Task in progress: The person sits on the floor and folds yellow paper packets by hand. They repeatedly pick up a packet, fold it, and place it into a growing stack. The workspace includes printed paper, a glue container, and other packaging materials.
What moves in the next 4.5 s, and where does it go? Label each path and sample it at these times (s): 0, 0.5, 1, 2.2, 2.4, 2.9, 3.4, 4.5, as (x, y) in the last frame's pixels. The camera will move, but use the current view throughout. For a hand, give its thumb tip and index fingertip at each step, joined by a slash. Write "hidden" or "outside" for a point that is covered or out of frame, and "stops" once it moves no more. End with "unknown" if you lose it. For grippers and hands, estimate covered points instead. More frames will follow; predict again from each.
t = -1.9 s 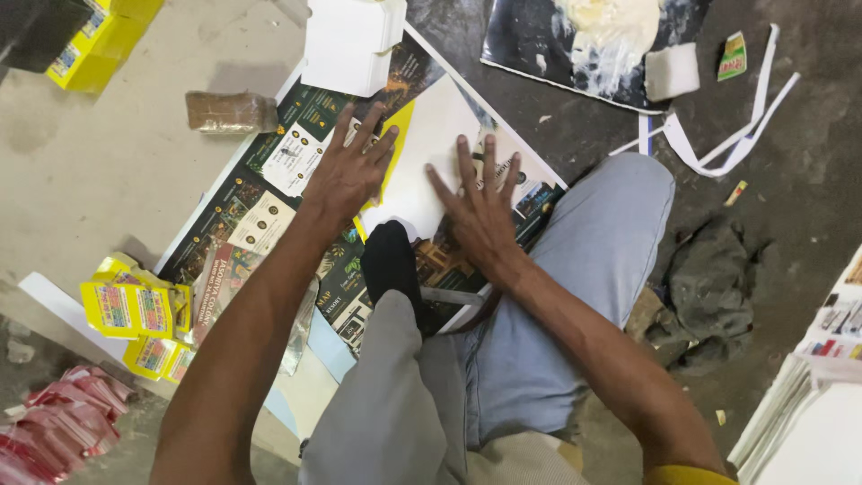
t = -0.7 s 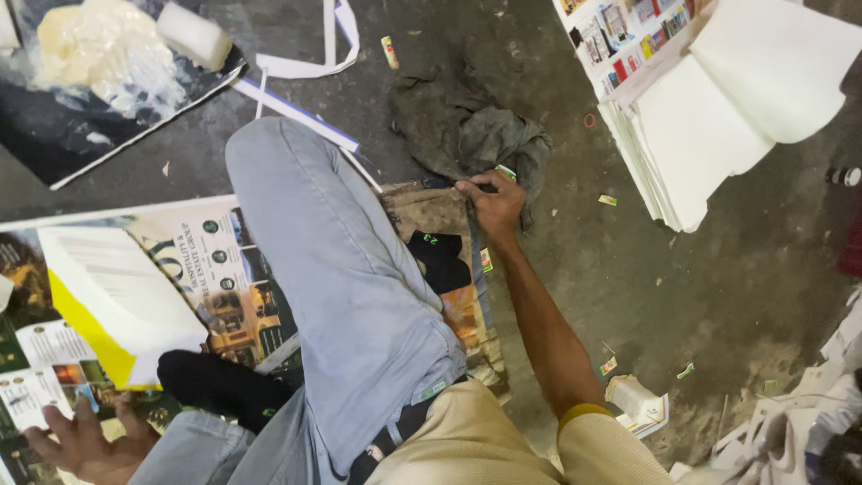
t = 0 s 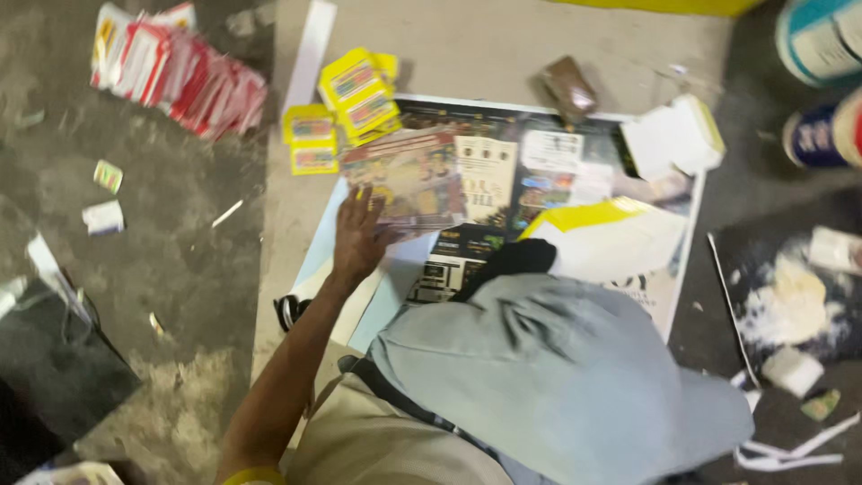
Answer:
stack of yellow paper packet blanks: (606, 238) (606, 238) (606, 238) (583, 230) (565, 233) (569, 237) (563, 219) (563, 192)
printed sheet with certificate on one side: (401, 182) (406, 177) (547, 158) (608, 243) (600, 246) (615, 254) (542, 238) (513, 174)
left hand: (405, 227)/(387, 188) (411, 244)/(416, 210) (513, 251)/(522, 233) (573, 287)/(586, 265) (575, 293)/(580, 273) (585, 276)/(610, 250) (536, 227)/(547, 203) (466, 240)/(486, 224)
right hand: (701, 427)/(693, 448) (741, 450)/(770, 456) (545, 281)/(577, 260) (611, 220)/(636, 210) (608, 221)/(633, 210) (644, 274)/(643, 242) (557, 248)/(607, 219) (487, 241)/(518, 208)

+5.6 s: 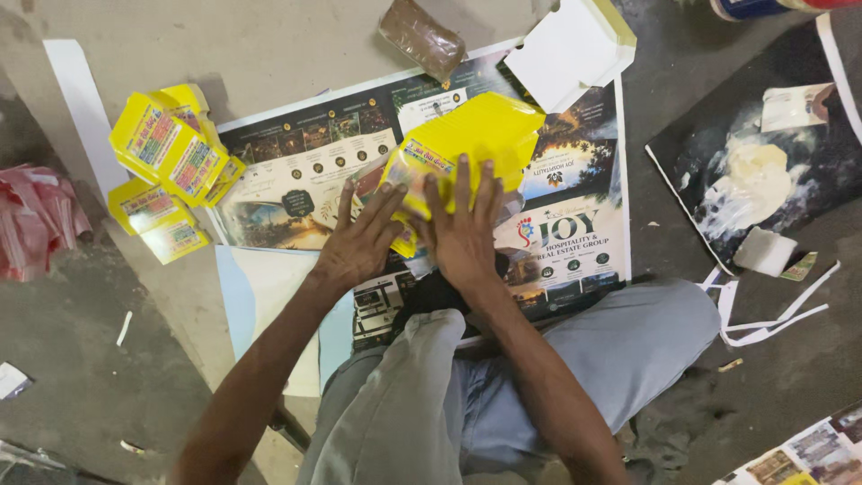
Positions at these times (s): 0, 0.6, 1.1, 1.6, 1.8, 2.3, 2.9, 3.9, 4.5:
stack of folded yellow packets: (404, 240) (404, 244) (402, 249) (407, 244) (412, 247) (415, 247) (419, 240) (413, 241) (421, 246)
left hand: (389, 234)/(398, 217) (397, 245)/(403, 225) (403, 255)/(404, 220) (406, 251)/(408, 219) (402, 248)/(410, 217) (400, 249)/(410, 218) (409, 253)/(420, 214) (421, 271)/(423, 215) (421, 258)/(415, 221)
right hand: (417, 215)/(429, 171) (404, 227)/(406, 186) (408, 224)/(411, 183) (414, 222)/(419, 181) (418, 214)/(429, 169) (423, 220)/(433, 176) (430, 221)/(429, 183) (438, 216)/(432, 209) (435, 214)/(443, 175)

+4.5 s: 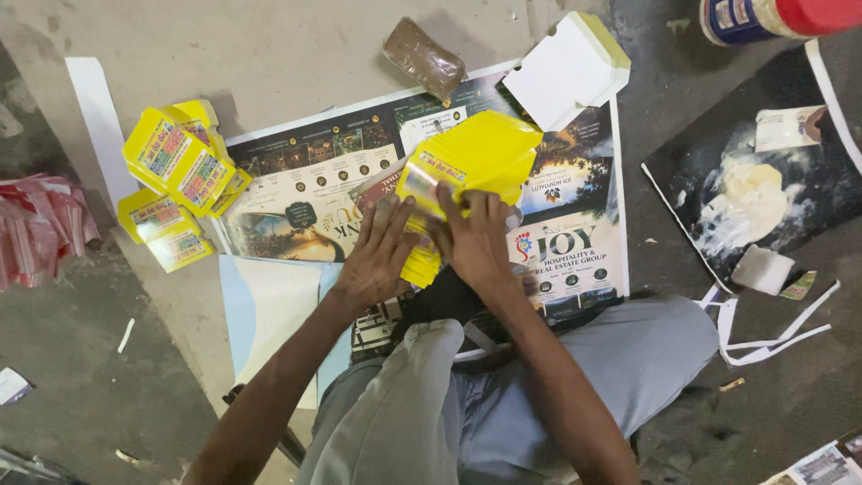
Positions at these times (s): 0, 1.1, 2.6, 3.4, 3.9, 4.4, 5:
stack of folded yellow packets: (419, 259) (423, 255) (429, 251) stops
left hand: (418, 270)/(413, 234) (418, 260)/(422, 228) (420, 257)/(424, 222) (417, 259)/(430, 228) (422, 259)/(431, 229) (417, 258)/(434, 226) (428, 264)/(440, 221)
right hand: (432, 227)/(440, 189) (435, 231)/(439, 193) (442, 226)/(443, 189) (453, 223)/(471, 179) (455, 221)/(472, 180) (451, 218)/(473, 173) (458, 222)/(476, 181)

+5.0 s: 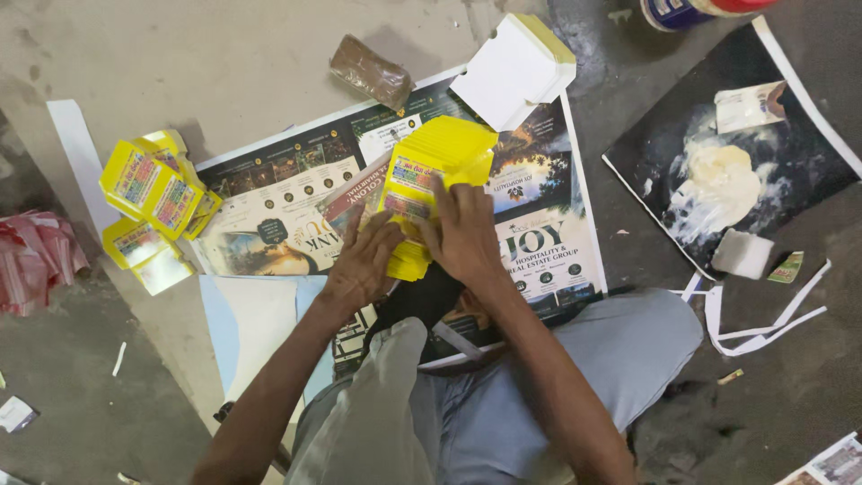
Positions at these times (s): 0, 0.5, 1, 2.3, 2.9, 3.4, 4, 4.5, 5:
right hand: (420, 226)/(433, 183) (422, 218)/(431, 177) (425, 219)/(435, 176) (433, 218)/(444, 178) (425, 225)/(421, 199) (518, 170)/(567, 143) (475, 199)/(491, 170) (431, 221)/(438, 187) (435, 223)/(438, 188)

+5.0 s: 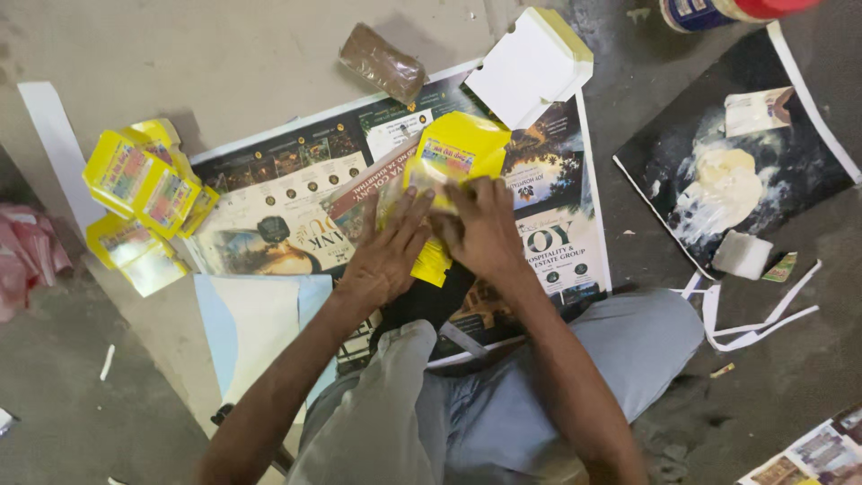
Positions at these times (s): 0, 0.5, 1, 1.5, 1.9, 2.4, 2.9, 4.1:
right hand: (443, 221)/(447, 185) (449, 218)/(453, 181) (458, 203)/(456, 183) (455, 193)/(450, 204) (484, 180)/(478, 185) (439, 215)/(445, 185) (441, 214)/(458, 174) (470, 192)/(453, 212)

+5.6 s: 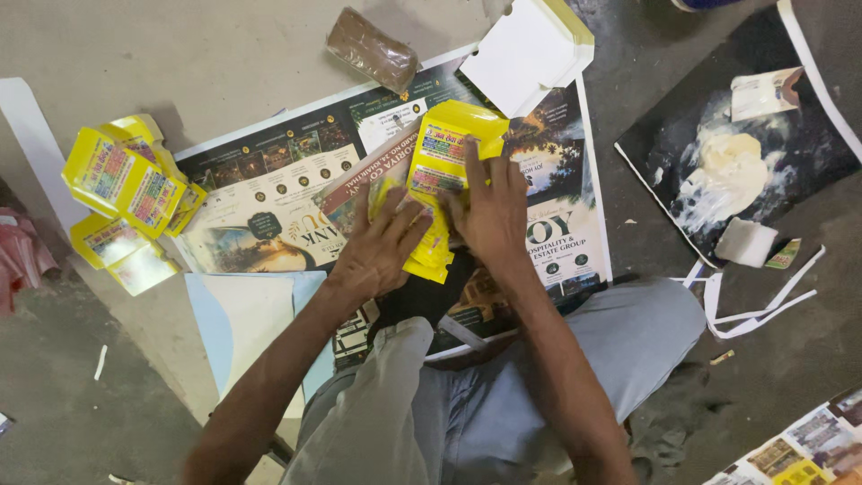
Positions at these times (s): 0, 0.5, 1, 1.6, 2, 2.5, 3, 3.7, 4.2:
left hand: (406, 258)/(426, 214) (406, 258)/(421, 212) (402, 264)/(422, 219) (410, 249)/(422, 215) (412, 257)/(433, 209) (409, 261)/(434, 213) (409, 257)/(425, 221) (418, 245)/(430, 211) (423, 239)/(434, 205)
right hand: (446, 195)/(469, 149) (443, 210)/(447, 190) (513, 168)/(555, 143) (444, 200)/(455, 172) (465, 186)/(485, 147) (459, 192)/(448, 192) (455, 190)/(456, 181) (457, 194)/(477, 151) (452, 197)/(471, 155)

